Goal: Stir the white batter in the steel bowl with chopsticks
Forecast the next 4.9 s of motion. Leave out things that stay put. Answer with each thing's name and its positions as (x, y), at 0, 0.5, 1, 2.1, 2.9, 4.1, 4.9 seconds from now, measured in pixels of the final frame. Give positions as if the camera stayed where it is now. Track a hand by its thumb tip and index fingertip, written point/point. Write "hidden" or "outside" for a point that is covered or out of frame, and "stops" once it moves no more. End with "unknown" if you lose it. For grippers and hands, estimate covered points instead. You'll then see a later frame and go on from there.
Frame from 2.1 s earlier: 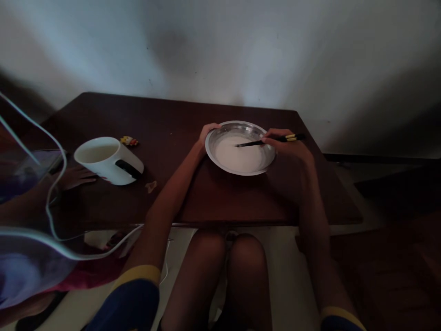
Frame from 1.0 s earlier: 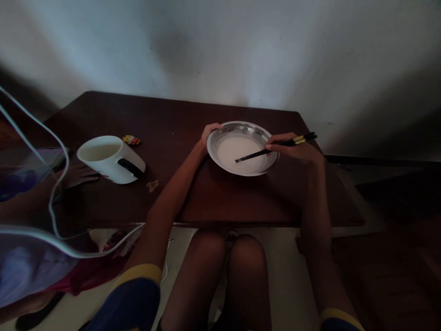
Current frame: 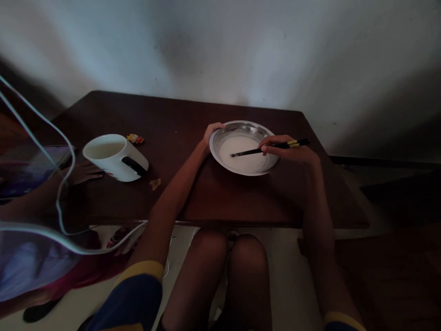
black chopsticks with yellow bands: (270, 149) (269, 151) (268, 146) (289, 143) (288, 142) (280, 141) (275, 140)
right hand: (260, 150)/(260, 152) (260, 150)/(261, 153) (259, 146)/(262, 150) (272, 141)/(276, 148) (271, 140)/(275, 148) (268, 139)/(270, 145) (266, 138)/(264, 142)

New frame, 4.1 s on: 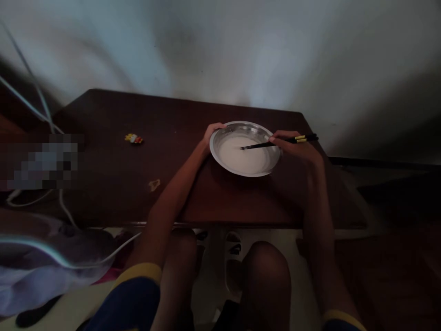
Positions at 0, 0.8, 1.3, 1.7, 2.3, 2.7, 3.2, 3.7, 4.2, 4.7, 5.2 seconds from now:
black chopsticks with yellow bands: (279, 143) (274, 141) (281, 142) (269, 144) (287, 149) (285, 148) (288, 149) (280, 152) (275, 152) (270, 150) (267, 155)
right hand: (267, 140)/(269, 146) (265, 139)/(263, 143) (269, 140)/(270, 145) (264, 142)/(264, 145) (274, 148)/(272, 150) (275, 144)/(272, 148) (274, 147)/(271, 150) (272, 152)/(268, 155) (269, 150)/(265, 153) (263, 149)/(261, 150) (263, 155)/(260, 155)

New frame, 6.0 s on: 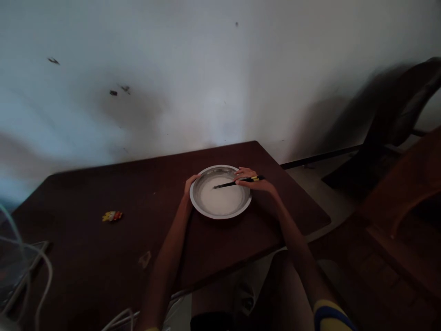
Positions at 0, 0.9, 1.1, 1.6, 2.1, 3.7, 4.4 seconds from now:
black chopsticks with yellow bands: (239, 182) (249, 187) (238, 184) (236, 188) (242, 190) (246, 190) (238, 183)
right hand: (234, 183)/(233, 184) (241, 187)/(240, 188) (234, 185)/(233, 185) (234, 188)/(232, 189) (238, 189)/(237, 189) (240, 191)/(238, 191) (236, 184)/(234, 185)

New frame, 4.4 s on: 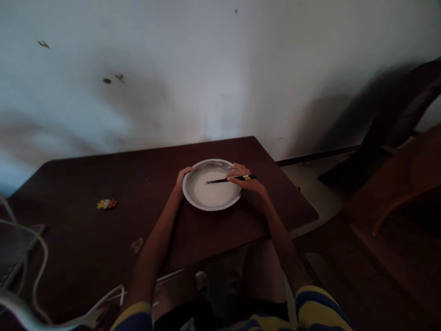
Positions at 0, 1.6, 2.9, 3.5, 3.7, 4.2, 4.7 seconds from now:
black chopsticks with yellow bands: (232, 179) hidden hidden (234, 176) (233, 185) (238, 187) (242, 186)
left hand: (195, 170)/(199, 169) (189, 182)/(193, 175) (189, 178)/(195, 178) (189, 174)/(194, 176) (190, 177)/(194, 178) stops

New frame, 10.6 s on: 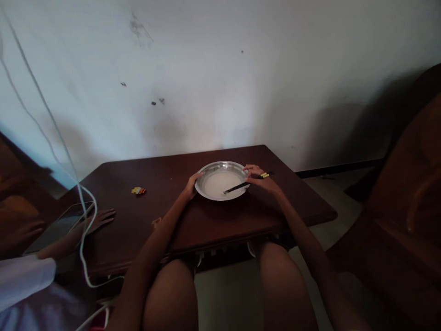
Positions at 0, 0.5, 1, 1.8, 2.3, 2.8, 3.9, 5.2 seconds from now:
black chopsticks with yellow bands: (249, 183) (251, 181) (252, 181) (244, 180) (244, 180) (240, 183) (242, 181) (253, 176)
right hand: (243, 180)/(247, 181) (244, 179)/(248, 181) (245, 179)/(248, 180) (241, 178)/(242, 179) (239, 179)/(240, 181) (237, 182)/(237, 183) (238, 180)/(239, 182) (247, 174)/(253, 178)

